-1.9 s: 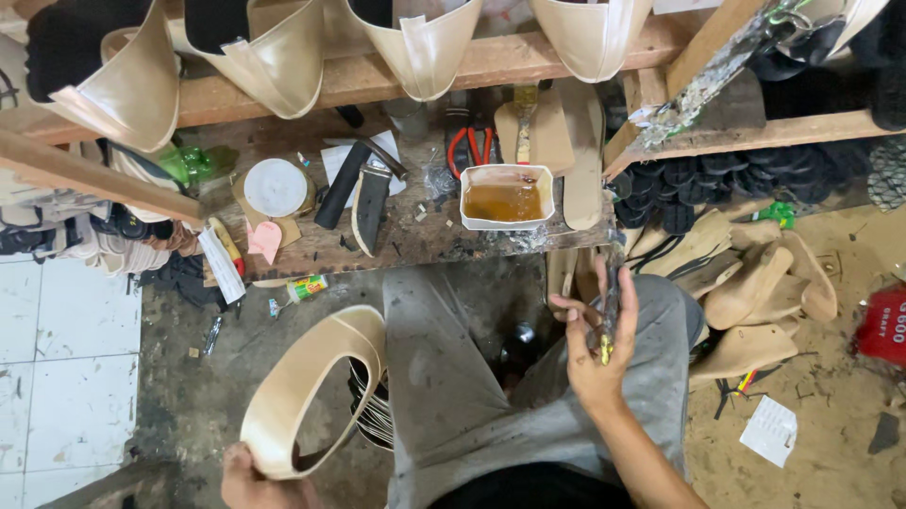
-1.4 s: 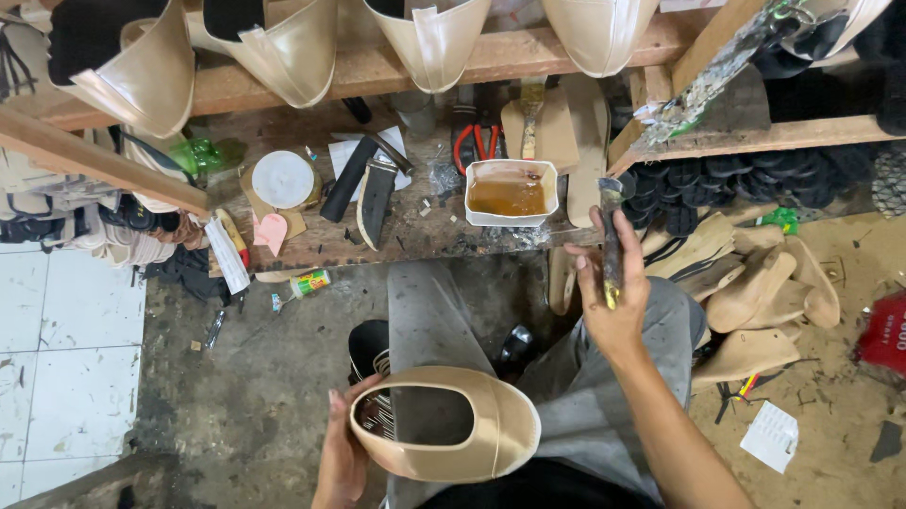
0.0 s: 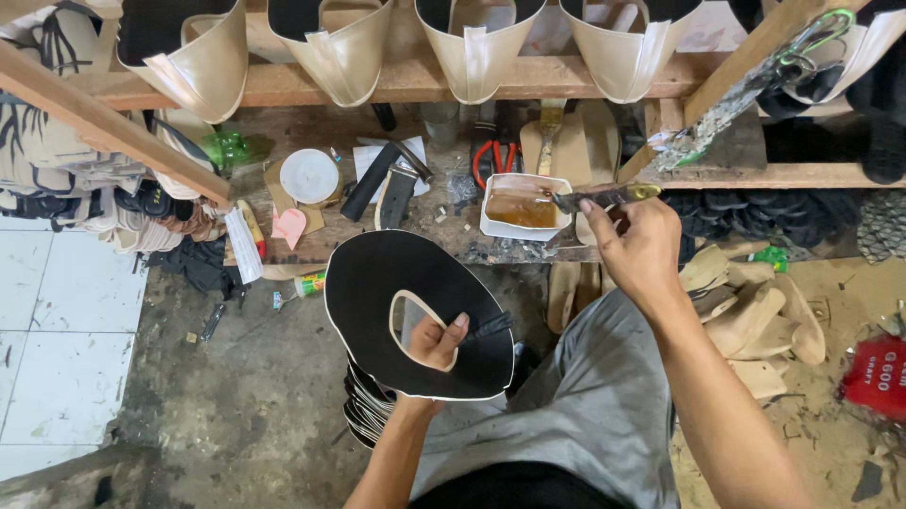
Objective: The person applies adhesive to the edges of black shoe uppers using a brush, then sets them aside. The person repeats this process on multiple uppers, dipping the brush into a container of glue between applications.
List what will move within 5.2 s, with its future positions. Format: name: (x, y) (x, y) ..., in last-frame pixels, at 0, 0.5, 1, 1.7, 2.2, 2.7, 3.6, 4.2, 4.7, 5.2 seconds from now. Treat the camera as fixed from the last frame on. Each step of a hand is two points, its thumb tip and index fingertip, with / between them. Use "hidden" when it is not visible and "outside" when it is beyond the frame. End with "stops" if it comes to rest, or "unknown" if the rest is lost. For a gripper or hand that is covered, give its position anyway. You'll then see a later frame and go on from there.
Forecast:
beige shoe upper with black lining: (415, 314) (419, 318) (454, 269) (486, 305) (500, 336) (515, 373) (472, 377) (490, 368) (504, 370) (504, 374)
glue brush with yellow-tipped handle: (606, 197) (602, 195) (621, 262) (574, 289) (553, 303) (559, 289) (540, 179) (580, 200) (627, 277) (623, 273)
left hand: (463, 319)/(470, 313) (464, 329)/(469, 328) (488, 303)/(493, 307) (484, 300)/(481, 309) (478, 290)/(481, 289) (491, 294)/(488, 275) (461, 267)/(455, 272) (482, 275)/(488, 269) (488, 263)/(498, 252) (487, 268)/(494, 249)
right hand: (581, 212)/(592, 207) (576, 208)/(587, 207) (583, 267)/(590, 249) (558, 301)/(553, 281) (561, 313)/(540, 282) (550, 296)/(539, 275) (536, 198)/(551, 190) (574, 214)/(583, 203) (584, 283)/(588, 266) (585, 282)/(586, 266)

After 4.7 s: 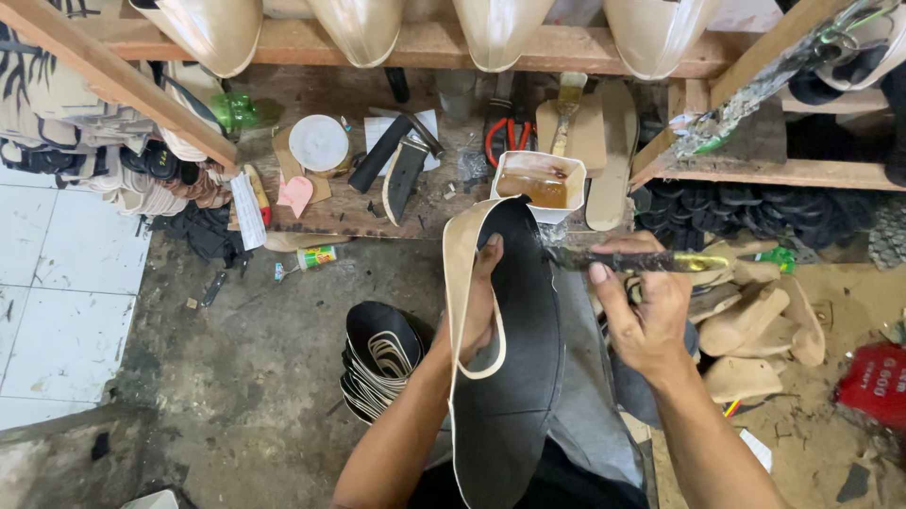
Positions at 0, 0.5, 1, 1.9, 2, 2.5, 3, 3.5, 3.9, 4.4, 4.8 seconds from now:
beige shoe upper with black lining: (504, 351) (504, 355) (492, 365) (497, 352) (496, 347) (501, 358) (492, 350) (453, 328) (469, 328) (463, 326) (472, 318)
glue brush with yellow-tipped handle: (637, 262) (634, 258) (612, 253) (650, 357) (655, 369) (648, 304) (622, 296) (618, 344) (564, 169) (582, 170) (621, 240)
left hand: (495, 243)/(506, 233) (494, 248)/(501, 230) (489, 255)/(498, 244) (459, 269)/(465, 256) (456, 268)/(462, 257) (522, 326)/(526, 308) (517, 320)/(523, 296) (482, 292)/(485, 271) (499, 316)/(491, 290) (487, 320)/(489, 311) (498, 310)/(502, 290)
right hand: (592, 266)/(599, 249) (594, 266)/(596, 249) (593, 281)/(587, 272) (632, 367)/(627, 343) (638, 375)/(630, 349) (603, 299)/(607, 285) (587, 304)/(585, 284) (583, 349)/(582, 329) (557, 185)/(569, 173) (578, 191)/(595, 182) (588, 259)/(584, 244)

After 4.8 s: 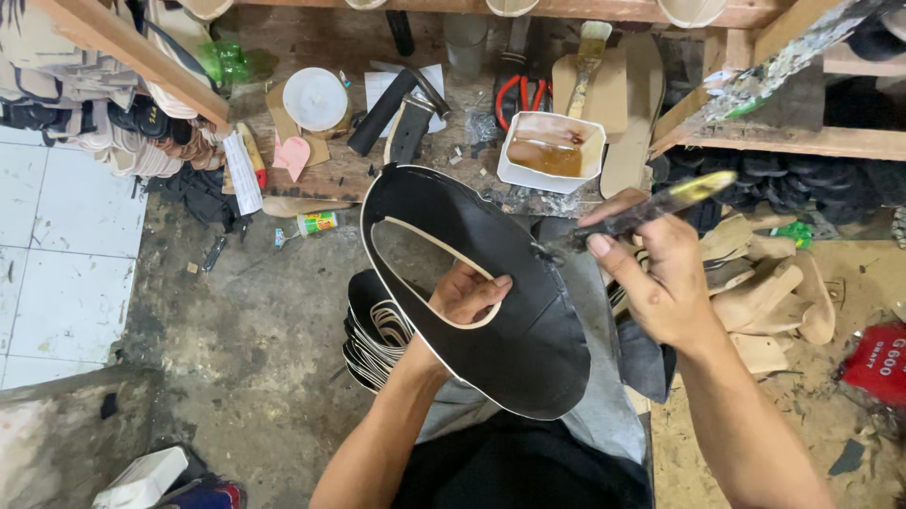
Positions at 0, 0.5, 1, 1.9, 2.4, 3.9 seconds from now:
beige shoe upper with black lining: (477, 291) (455, 280) (441, 292) (435, 324) (436, 326) (480, 316)
glue brush with yellow-tipped handle: (640, 212) (629, 240) (637, 258) (619, 142) (594, 127) (617, 264)
left hand: (505, 284)/(509, 263) (482, 269)/(484, 258) (490, 291)/(476, 309) (480, 287)/(475, 302) (477, 287)/(470, 304) (506, 286)/(498, 287)
right hand: (603, 232)/(599, 216) (597, 269)/(592, 254) (616, 280)/(613, 261) (602, 163)/(607, 150) (583, 155)/(597, 142) (589, 267)/(591, 247)

